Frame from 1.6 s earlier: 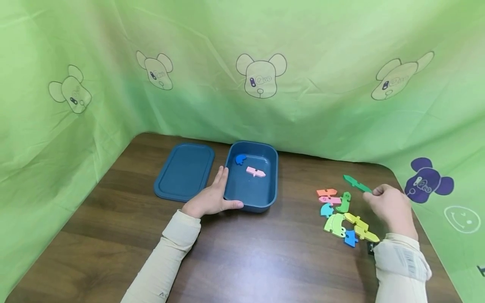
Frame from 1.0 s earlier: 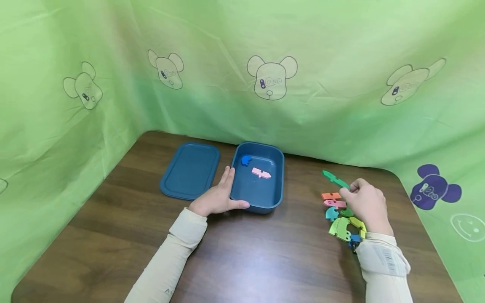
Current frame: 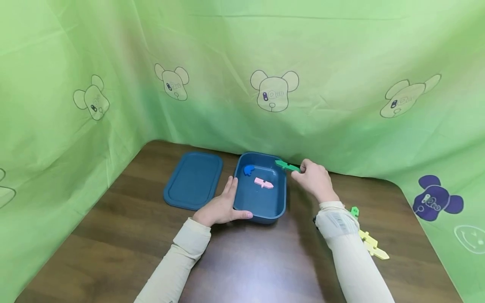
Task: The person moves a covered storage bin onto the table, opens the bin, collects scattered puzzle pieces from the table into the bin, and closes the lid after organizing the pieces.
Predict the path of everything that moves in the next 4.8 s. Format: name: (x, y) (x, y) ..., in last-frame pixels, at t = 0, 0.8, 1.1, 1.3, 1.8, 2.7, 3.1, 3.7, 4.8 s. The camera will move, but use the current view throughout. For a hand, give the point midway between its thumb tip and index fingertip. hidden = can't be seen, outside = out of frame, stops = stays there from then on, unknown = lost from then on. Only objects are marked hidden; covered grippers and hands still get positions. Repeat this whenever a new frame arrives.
dark green puzzle piece: (287, 166) (269, 165) (271, 163) (271, 164) (271, 164) (270, 174) stops
right hand: (314, 174) (294, 167) (295, 166) (295, 166) (295, 166) (294, 165) (296, 166) (324, 179) unknown

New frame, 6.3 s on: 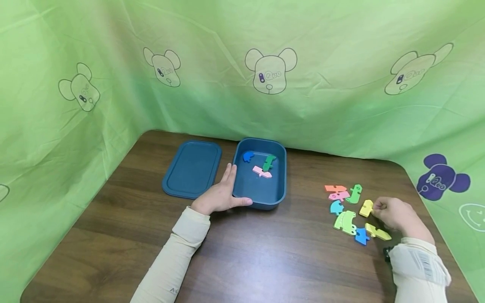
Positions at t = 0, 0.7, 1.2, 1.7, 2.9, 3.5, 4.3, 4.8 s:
short yellow puzzle piece: (367, 208) (345, 189) (327, 178) (307, 169) (269, 150) (259, 147) stops
right hand: (386, 212) (366, 192) (346, 182) (327, 171) (288, 152) (278, 148) stops

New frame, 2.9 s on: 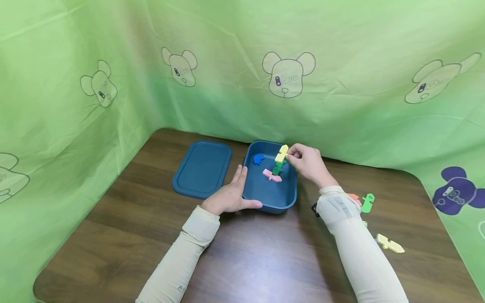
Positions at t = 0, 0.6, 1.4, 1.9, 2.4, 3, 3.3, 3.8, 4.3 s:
short yellow puzzle piece: (282, 153) (272, 150) (271, 150) (271, 149) (270, 147) (270, 148) (270, 148) (270, 162) (270, 162)
right hand: (300, 156) (290, 152) (289, 151) (289, 150) (288, 150) (287, 150) (287, 150) (290, 151) (318, 154)

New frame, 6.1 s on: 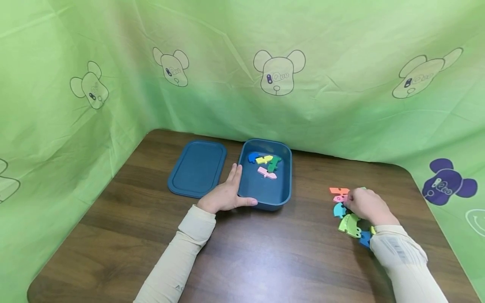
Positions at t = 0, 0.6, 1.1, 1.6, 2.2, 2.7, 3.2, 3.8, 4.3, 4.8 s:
bright pink puzzle piece: (340, 199) (346, 197) (323, 181) (296, 170) (272, 159) (265, 155) (261, 154) (257, 154) (253, 155) (253, 156)
right hand: (361, 206) (363, 200) (342, 186) (314, 173) (290, 162) (283, 157) (278, 155) (274, 155) (270, 155) (269, 156)

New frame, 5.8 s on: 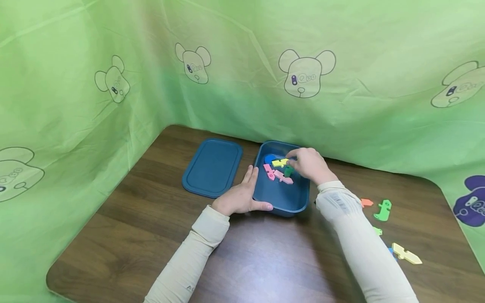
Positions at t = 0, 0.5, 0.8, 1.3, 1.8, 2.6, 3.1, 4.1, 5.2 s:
turquoise puzzle piece: hidden (361, 222) (361, 222) (361, 222) (354, 218) (344, 214) (340, 212) (321, 196) (275, 195)
right hand: (300, 160) (339, 173) (372, 196) (385, 229) (371, 229) (367, 225) (363, 219) (344, 203) (297, 201)

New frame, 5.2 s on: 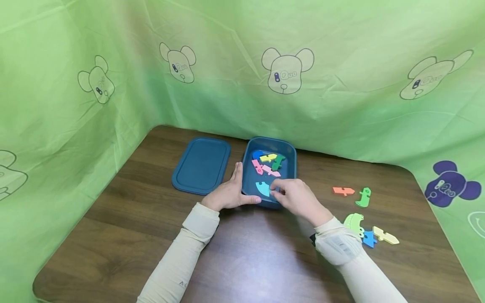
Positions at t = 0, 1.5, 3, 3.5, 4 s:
turquoise puzzle piece: (263, 189) (246, 187) (262, 183) stops
right hand: (283, 193) (265, 191) (291, 177) (335, 188) (359, 198)

